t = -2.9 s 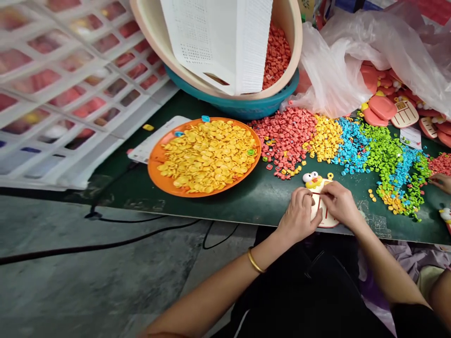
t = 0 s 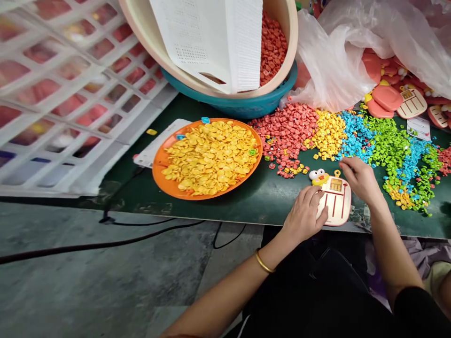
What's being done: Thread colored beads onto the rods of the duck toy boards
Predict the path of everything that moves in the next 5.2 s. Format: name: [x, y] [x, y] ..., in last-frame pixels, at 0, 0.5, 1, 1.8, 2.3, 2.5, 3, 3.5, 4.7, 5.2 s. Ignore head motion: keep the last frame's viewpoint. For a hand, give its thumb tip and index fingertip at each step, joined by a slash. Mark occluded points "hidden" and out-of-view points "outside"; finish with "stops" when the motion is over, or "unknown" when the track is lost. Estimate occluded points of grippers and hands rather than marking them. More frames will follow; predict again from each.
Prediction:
cream duck toy board: [333, 198] [332, 198] [331, 198] [332, 196] [331, 198] [332, 203] [332, 198] [331, 199] [330, 198] [333, 208]
left hand: [325, 208]/[326, 194] [326, 208]/[325, 197] [329, 207]/[325, 199] [328, 206]/[326, 191] [329, 206]/[325, 196] [330, 207]/[326, 195] [329, 207]/[336, 194] [333, 211]/[337, 192] [329, 211]/[338, 198] [332, 217]/[342, 202]
right hand: [338, 166]/[333, 166] [348, 189]/[340, 183] [338, 196]/[326, 194] [347, 180]/[346, 182] [337, 191]/[329, 193] [306, 167]/[300, 165] [348, 182]/[347, 183] [342, 193]/[332, 191] [341, 194]/[334, 194] [294, 169]/[290, 172]

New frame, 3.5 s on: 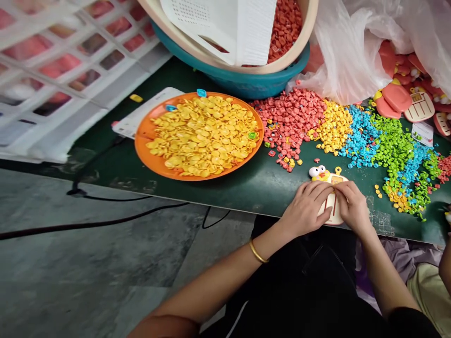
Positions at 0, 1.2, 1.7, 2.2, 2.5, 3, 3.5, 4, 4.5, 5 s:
cream duck toy board: [330, 195] [330, 194] [331, 205] [332, 200] [333, 194] [329, 195] [332, 194] [331, 192] stops
left hand: [332, 208]/[337, 189] [327, 208]/[338, 195] [329, 214]/[340, 200] [329, 210]/[337, 197] [329, 207]/[333, 189] [331, 206]/[329, 191] [333, 212]/[339, 194] [331, 208]/[330, 188] [342, 209]/[349, 193] [340, 207]/[339, 194]
right hand: [343, 191]/[333, 187] [342, 192]/[334, 191] [295, 160]/[291, 163] [296, 156]/[293, 157] [350, 175]/[345, 177] [339, 181]/[330, 178] [347, 181]/[341, 177] [355, 172]/[350, 166] [349, 179]/[343, 179] [349, 173]/[344, 171]

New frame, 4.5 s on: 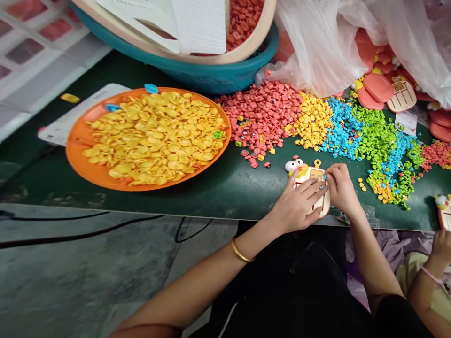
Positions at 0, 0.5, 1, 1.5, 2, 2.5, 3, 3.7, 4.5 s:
cream duck toy board: [313, 188] [313, 188] [314, 187] [314, 187] [315, 188] [314, 187] [322, 185] stops
left hand: [324, 208]/[332, 191] [323, 206]/[321, 193] [321, 206]/[331, 191] [323, 204]/[321, 190] [323, 204]/[329, 185] [323, 200]/[325, 179] [329, 199]/[336, 186] [331, 200]/[340, 185] [331, 200]/[340, 188]
right hand: [331, 176]/[325, 177] [331, 170]/[326, 168] [333, 172]/[327, 172] [328, 160]/[322, 158] [331, 163]/[329, 163] [327, 182]/[318, 182] [354, 160]/[350, 157] [340, 168]/[338, 165] [353, 156]/[350, 154]

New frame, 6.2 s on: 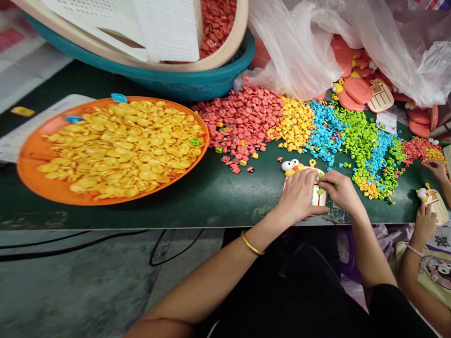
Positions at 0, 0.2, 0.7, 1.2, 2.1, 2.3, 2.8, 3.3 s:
left hand: [326, 208]/[320, 174] [326, 208]/[325, 177] [325, 208]/[325, 176] [327, 207]/[327, 187] [328, 192]/[330, 184] [328, 194]/[330, 195] [323, 190]/[317, 202] [299, 181]/[295, 164]
right hand: [322, 180]/[317, 184] [331, 166]/[328, 165] [336, 171]/[329, 169] [330, 170]/[328, 171] [345, 173]/[342, 178] [336, 188]/[332, 195] [325, 197]/[320, 192] [322, 177]/[320, 177]

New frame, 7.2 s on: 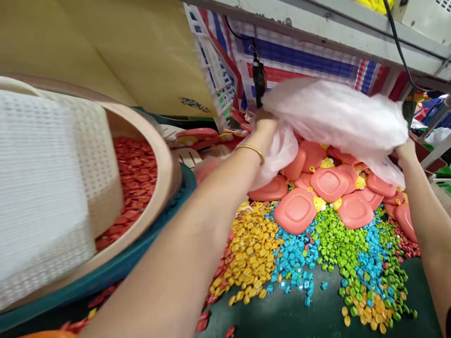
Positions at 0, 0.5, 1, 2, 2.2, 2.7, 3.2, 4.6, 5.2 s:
translucent plastic bag: [331, 117] [292, 126] [255, 200] stops

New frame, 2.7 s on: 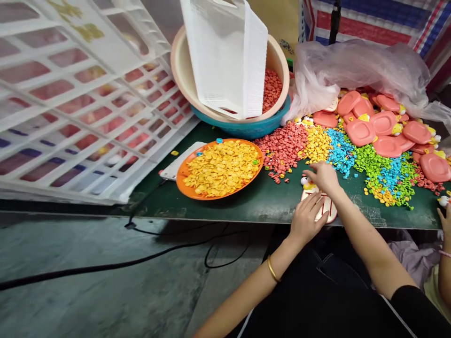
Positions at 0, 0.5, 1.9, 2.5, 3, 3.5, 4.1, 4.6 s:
left hand: [328, 212]/[328, 199] [326, 210]/[325, 198] [324, 211]/[329, 194] [319, 206]/[318, 200] [318, 210]/[327, 196] [317, 207]/[321, 192] [318, 203]/[317, 193] [317, 205]/[317, 197]
right hand: [307, 172]/[310, 171] [330, 177]/[324, 178] [334, 187]/[329, 188] [321, 192]/[312, 190] unknown

